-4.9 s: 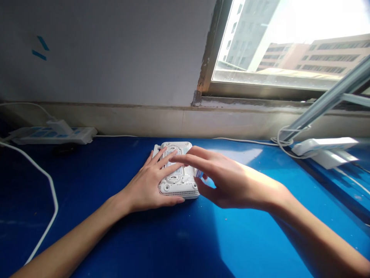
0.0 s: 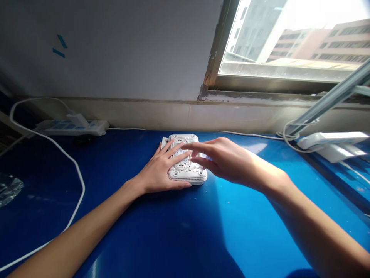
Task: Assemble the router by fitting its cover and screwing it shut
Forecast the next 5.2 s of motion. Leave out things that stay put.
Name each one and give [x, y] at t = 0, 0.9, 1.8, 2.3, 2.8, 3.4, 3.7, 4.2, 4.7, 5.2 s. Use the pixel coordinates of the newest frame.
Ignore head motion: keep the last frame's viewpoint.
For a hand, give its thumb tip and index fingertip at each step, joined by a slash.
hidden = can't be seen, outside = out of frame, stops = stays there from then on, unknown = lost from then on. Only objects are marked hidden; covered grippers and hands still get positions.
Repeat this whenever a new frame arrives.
screwdriver with translucent purple handle: [205, 163] hidden [207, 161] [205, 163] [206, 159] [207, 160] [208, 159] [208, 160] [209, 158] [221, 150]
right hand: [198, 158]/[182, 151] [198, 160]/[187, 160] [200, 163]/[181, 154] [199, 168]/[182, 159] [194, 161]/[182, 155] [203, 166]/[182, 156] [202, 162]/[188, 158] [202, 166]/[184, 149] [207, 163]/[185, 148] [217, 154]/[202, 137]

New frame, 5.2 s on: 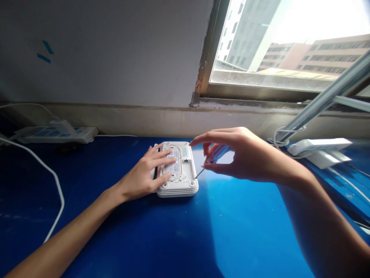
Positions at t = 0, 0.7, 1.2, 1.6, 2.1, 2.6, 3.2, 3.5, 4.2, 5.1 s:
screwdriver with translucent purple handle: [212, 158] [237, 146] [242, 147] [244, 146] [239, 144] [207, 157] [205, 167] [212, 178] [208, 179] [209, 161]
small black screw: hidden hidden [208, 158] [211, 163] [214, 163] hidden hidden hidden hidden hidden
left hand: [173, 176]/[178, 160] [205, 167]/[207, 169] [210, 160]/[213, 162] [209, 160]/[213, 163] [207, 162]/[205, 154] [171, 189]/[179, 156] [158, 191]/[168, 155] [164, 196]/[170, 153] [158, 193]/[164, 151] [188, 164]/[188, 157]
right hand: [206, 164]/[191, 147] [228, 152]/[218, 138] [236, 151]/[226, 140] [237, 150]/[228, 138] [232, 149]/[223, 139] [207, 159]/[201, 160] [208, 170]/[206, 172] [209, 166]/[205, 164] [204, 170]/[207, 167] [209, 165]/[206, 160]

